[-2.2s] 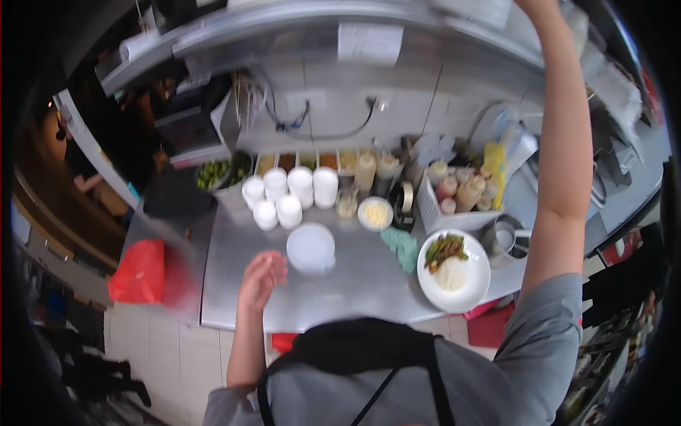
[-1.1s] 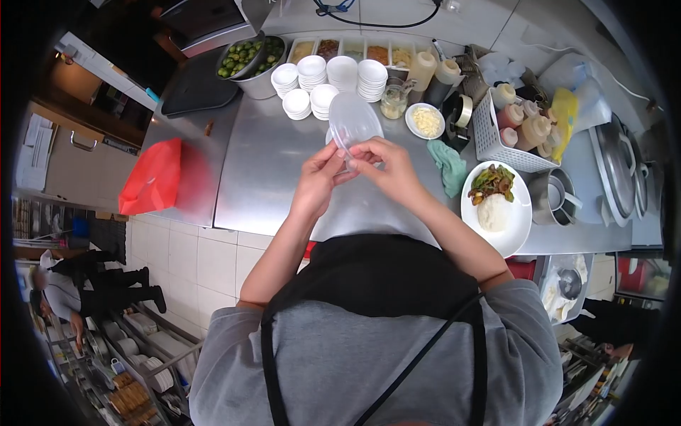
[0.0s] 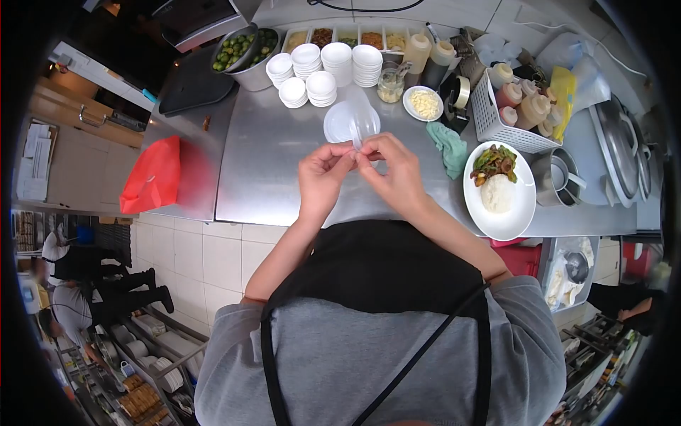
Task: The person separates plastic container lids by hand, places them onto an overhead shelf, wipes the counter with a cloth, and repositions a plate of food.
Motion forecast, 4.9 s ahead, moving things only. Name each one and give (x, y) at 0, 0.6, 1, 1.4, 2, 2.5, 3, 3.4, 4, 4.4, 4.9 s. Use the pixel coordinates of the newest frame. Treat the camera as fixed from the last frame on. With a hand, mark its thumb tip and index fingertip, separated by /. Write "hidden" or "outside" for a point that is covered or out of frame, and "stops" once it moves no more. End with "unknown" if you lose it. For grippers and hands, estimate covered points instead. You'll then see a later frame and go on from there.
pile of clear plastic lids: (360, 119) (367, 135) (402, 163) (382, 172) stops
clear round plastic lid: hidden hidden hidden hidden (361, 112) (360, 122) (361, 120) (361, 121) (354, 116) (346, 126) (372, 132)
left hand: (354, 154)/(356, 148) (338, 150)/(341, 149) (371, 175)/(373, 174) (340, 173)/(343, 174) (349, 143)/(352, 128) (349, 156)/(353, 138) (348, 160)/(351, 141) (346, 160)/(350, 142) (350, 148)/(353, 145) (326, 146)/(329, 146) (358, 144)/(356, 139)
right hand: (362, 159)/(369, 151) (410, 143)/(411, 136) (386, 188)/(387, 182) (358, 146)/(359, 143) (359, 150)/(359, 137) (364, 162)/(361, 150) (363, 164)/(360, 149) (364, 169)/(359, 155) (365, 156)/(367, 150) (410, 139)/(412, 134) (383, 174)/(382, 168)

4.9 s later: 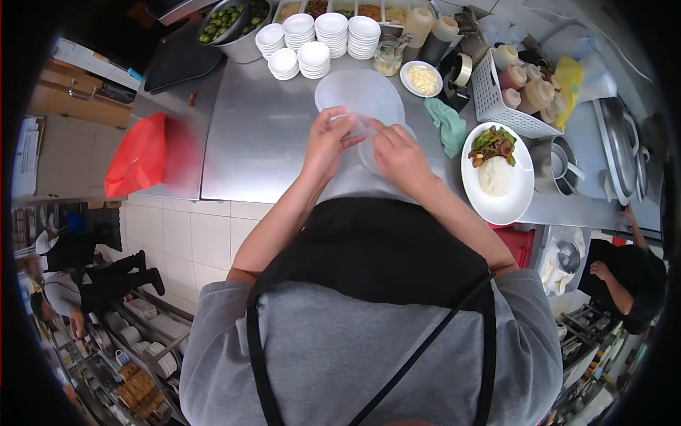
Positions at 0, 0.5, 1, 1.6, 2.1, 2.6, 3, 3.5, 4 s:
clear round plastic lid: (368, 104) (392, 141) hidden hidden hidden hidden hidden hidden hidden
few nested clear plastic lids: hidden hidden hidden (333, 76) (337, 91) (341, 90) (341, 87) (356, 92) (359, 91)
left hand: (353, 116)/(351, 111) (369, 142)/(372, 134) (366, 150)/(359, 136) (328, 115)/(329, 100) (324, 118)/(324, 100) (318, 131)/(312, 122) (329, 111)/(333, 98) (334, 119)/(341, 107) (330, 119)/(339, 112)
right hand: (379, 149)/(379, 143) (417, 134)/(422, 122) (405, 131)/(405, 122) (345, 99)/(347, 97) (339, 119)/(336, 104) (341, 115)/(343, 112) (346, 109)/(348, 105) (351, 122)/(353, 115) (351, 126)/(354, 118)

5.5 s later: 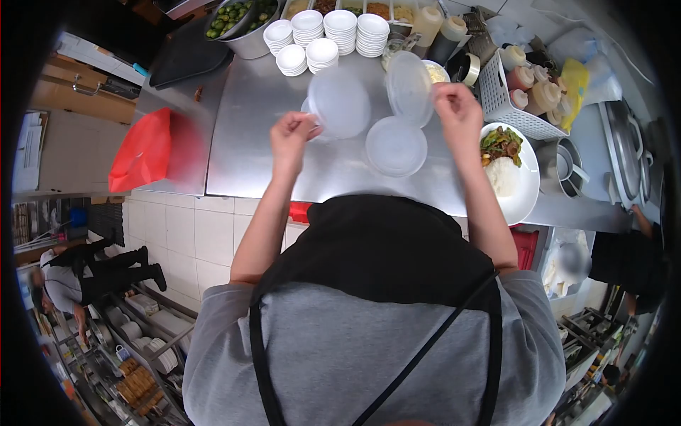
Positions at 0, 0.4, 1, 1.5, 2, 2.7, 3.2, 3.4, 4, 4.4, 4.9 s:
pile of clear plastic lids: (396, 147) (396, 147) (396, 147) (396, 147) (396, 147) (396, 147) (396, 147) (396, 147) (396, 147) (407, 143) (404, 165)
few nested clear plastic lids: (339, 102) (329, 103) (372, 104) (355, 106) (366, 109) (376, 103) (374, 104) (373, 106) (409, 130) hidden hidden
left hand: (311, 116)/(314, 118) (302, 116)/(304, 118) (349, 129)/(355, 129) (322, 123)/(326, 123) (336, 126)/(342, 128) (361, 139)/(367, 130) (361, 134)/(367, 128) (359, 131)/(364, 126) (364, 123)/(368, 127) (389, 114)/(383, 101) (382, 158)/(386, 138)
right hand: (431, 99)/(432, 96) (391, 171)/(391, 164) (366, 141)/(369, 132) (421, 125)/(425, 120) (376, 155)/(377, 142) (374, 140)/(375, 135) (373, 133)/(376, 130) (376, 135)/(378, 129) (411, 160)/(412, 151) (428, 138)/(438, 124) (414, 168)/(421, 155)

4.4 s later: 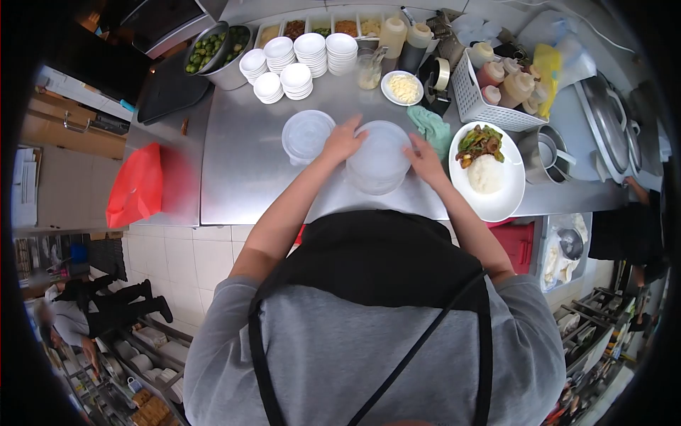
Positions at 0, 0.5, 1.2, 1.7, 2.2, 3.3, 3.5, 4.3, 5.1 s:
stack of clear plastic lids: (309, 136) (309, 136) (309, 136) (309, 136) (309, 136) (309, 136) (309, 136) (309, 136) (336, 127)
pile of clear plastic lids: (379, 157) (378, 177) (380, 146) (383, 117) (379, 121) hidden hidden hidden hidden
left hand: (364, 129)/(358, 117) (363, 173)/(364, 153) (362, 159)/(351, 132) (358, 128)/(341, 109) (333, 104)/(332, 105) (302, 40)/(343, 30) (294, 82)/(328, 61) (263, 126)/(277, 123) (321, 145)/(325, 146)
right hand: (405, 148)/(414, 133) (395, 179)/(401, 165) (391, 160)/(400, 125) (410, 108)/(407, 101) (407, 103)/(404, 101) (551, 30)/(560, 17) unknown

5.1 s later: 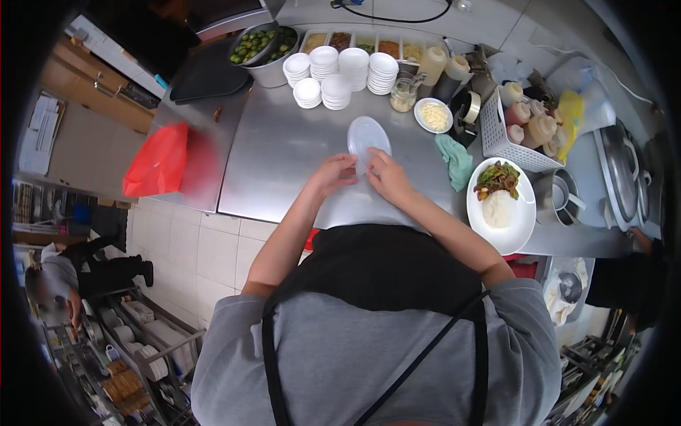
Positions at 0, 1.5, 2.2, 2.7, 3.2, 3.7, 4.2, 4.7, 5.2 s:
stack of clear plastic lids: (368, 143) (376, 143) (376, 142) (378, 144) (376, 139) (375, 137) (354, 161) (377, 158) (358, 158)
left hand: (352, 157)/(354, 159) (357, 177)/(363, 159) (356, 176)/(361, 157) unknown
right hand: (370, 175)/(370, 168) (367, 191)/(371, 181) (370, 188)/(372, 176) (373, 187)/(373, 179) (372, 182)/(377, 178) (375, 174)/(378, 169) (422, 159)/(424, 156) (378, 181)/(378, 168) (416, 167)/(418, 158)

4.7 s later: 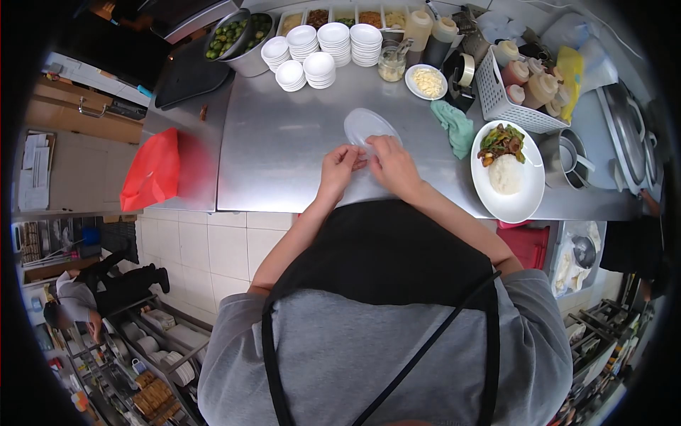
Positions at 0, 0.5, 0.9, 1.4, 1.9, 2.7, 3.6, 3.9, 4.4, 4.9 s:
stack of clear plastic lids: (369, 133) (350, 136) (357, 127) (354, 123) (365, 122) (357, 122) (377, 124) (399, 144) (394, 144) (396, 118)
left hand: (359, 151)/(362, 151) (326, 147)/(321, 140) (333, 140)/(332, 132) (354, 152)/(356, 141) (369, 158)/(362, 138) (353, 144)/(351, 138) (339, 129)/(336, 121) (370, 139)/(367, 133) (371, 142)/(369, 139) (358, 113)/(364, 111)
right hand: (373, 158)/(371, 144) (413, 138)/(413, 128) (361, 158)/(361, 145) (364, 152)/(362, 143) (372, 148)/(373, 145) (367, 147)/(369, 146) (420, 136)/(419, 134) (425, 148)/(430, 140) (418, 146)/(422, 139) (415, 147)/(398, 125)

